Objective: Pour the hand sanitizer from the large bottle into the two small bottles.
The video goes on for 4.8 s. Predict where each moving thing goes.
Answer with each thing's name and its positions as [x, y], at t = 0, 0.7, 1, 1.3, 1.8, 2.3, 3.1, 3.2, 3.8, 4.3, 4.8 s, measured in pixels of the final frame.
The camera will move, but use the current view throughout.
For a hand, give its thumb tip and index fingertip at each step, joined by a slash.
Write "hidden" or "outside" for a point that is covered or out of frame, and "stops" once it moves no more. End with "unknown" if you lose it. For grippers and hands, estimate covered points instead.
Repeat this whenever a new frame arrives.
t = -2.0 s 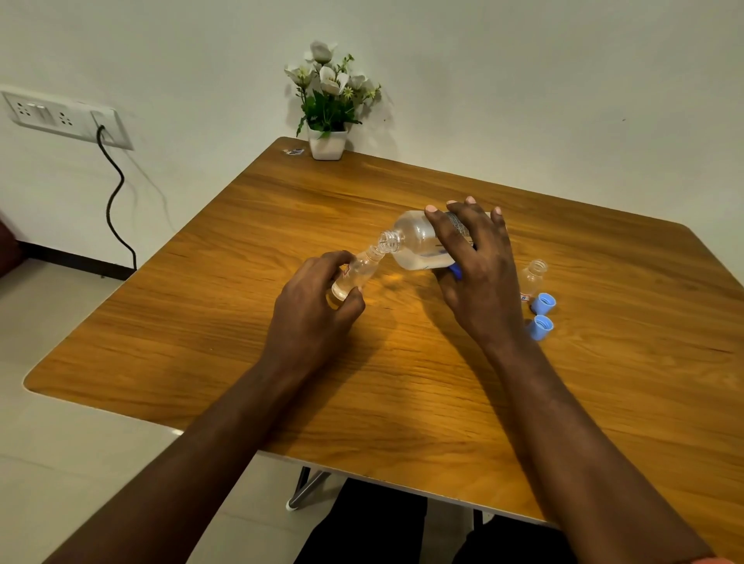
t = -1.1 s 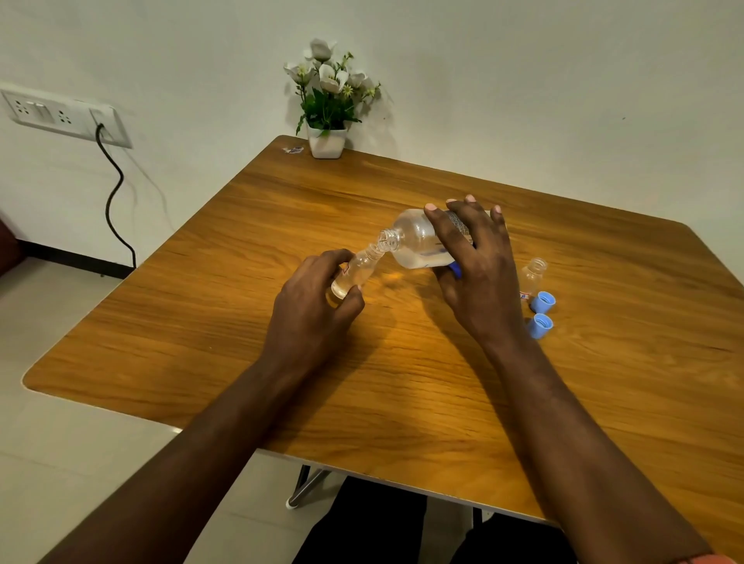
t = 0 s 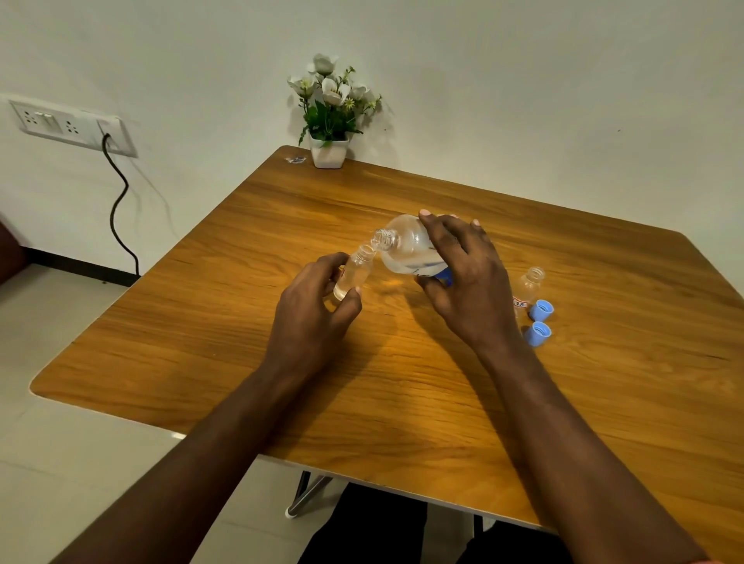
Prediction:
large clear bottle with blue label: [421, 248] [401, 242] stops
small plain clear bottle: [353, 273] [355, 276] [356, 278] [357, 281] [357, 283] [349, 281] [339, 277] stops
left hand: [360, 289]/[353, 254] [362, 294]/[350, 262] [364, 296]/[352, 264] [365, 298]/[353, 265] [366, 299]/[353, 265] [358, 296]/[344, 262] [346, 292]/[331, 259] [347, 291]/[331, 260] [353, 311]/[327, 264] [426, 335]/[429, 305] [439, 329]/[440, 296]
right hand: [419, 276]/[432, 209] [373, 256]/[418, 200] [373, 252]/[420, 201] [378, 254]/[428, 205] [379, 269]/[443, 210] [379, 289]/[446, 224] [379, 292]/[448, 227] [380, 290]/[448, 228] [409, 306]/[461, 251] [541, 298]/[566, 278] [514, 295]/[552, 260]

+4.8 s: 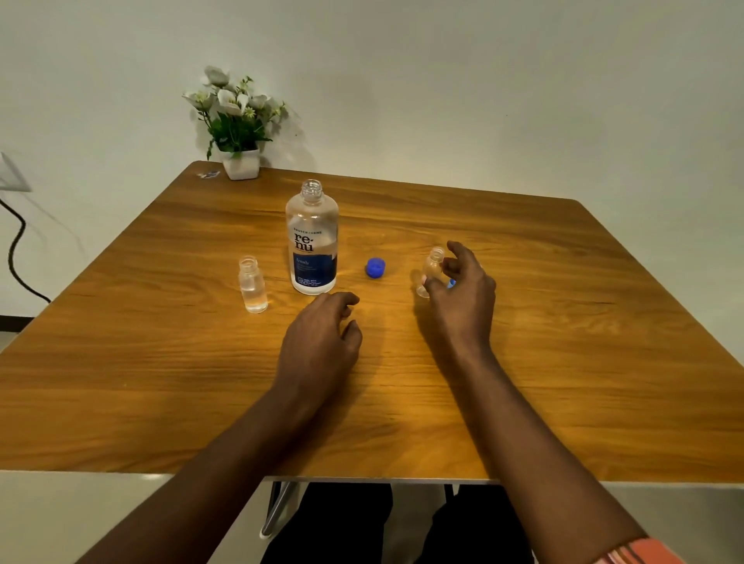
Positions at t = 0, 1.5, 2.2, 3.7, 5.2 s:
large clear bottle with blue label: [313, 240] [313, 240] [341, 251] [356, 265] [356, 259]
small clear bottle with red and blue sticker: [431, 272] [286, 308] stops
left hand: [357, 318]/[355, 287] [291, 321]/[274, 286] [292, 319]/[280, 284] stops
right hand: [425, 275]/[453, 239] [307, 265]/[353, 213] [321, 272]/[353, 211] [367, 289]/[357, 230] [370, 275]/[355, 224]

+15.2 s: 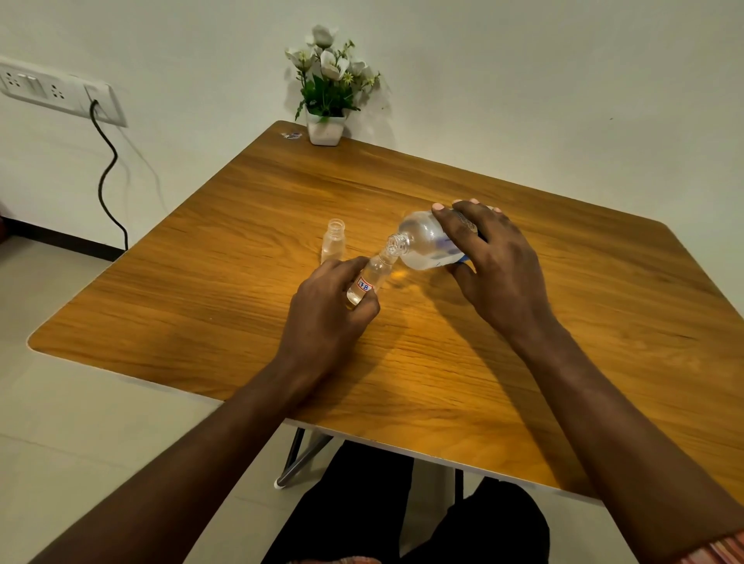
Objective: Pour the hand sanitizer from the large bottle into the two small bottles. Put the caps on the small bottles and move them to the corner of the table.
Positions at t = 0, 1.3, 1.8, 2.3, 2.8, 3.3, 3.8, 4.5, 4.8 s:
large clear bottle with blue label: [437, 240] [431, 248] [427, 231] [422, 218] [428, 219] stops
light blue bottle cap: hidden [525, 307] [525, 307] [525, 307] [525, 307] [525, 307] [532, 310] [491, 299] [416, 279]
right hand: [451, 259]/[445, 201] [434, 278]/[442, 212] [410, 262]/[448, 197] [398, 234]/[440, 183] [407, 236]/[450, 187] [423, 256]/[475, 219] [522, 305]/[546, 291] [476, 302]/[488, 286] [408, 293]/[415, 263]

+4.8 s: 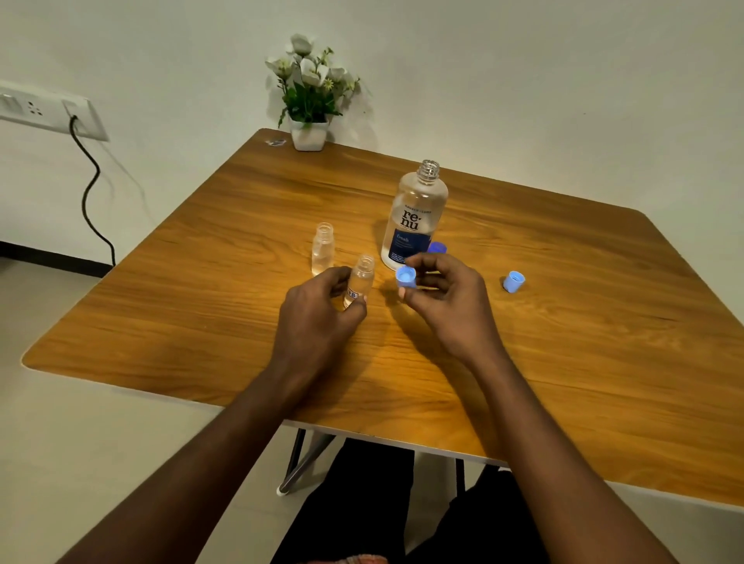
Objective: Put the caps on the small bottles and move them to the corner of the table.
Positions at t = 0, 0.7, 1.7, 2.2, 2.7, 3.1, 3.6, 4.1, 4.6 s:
light blue bottle cap: [406, 277] [392, 254] [379, 253] stops
right hand: [399, 291]/[404, 261] [400, 268]/[398, 237] [392, 246]/[387, 222] [396, 250]/[388, 232] [394, 258]/[389, 234] [388, 259]/[384, 234] [387, 259]/[381, 239] [380, 257]/[379, 241] [376, 258]/[378, 242]

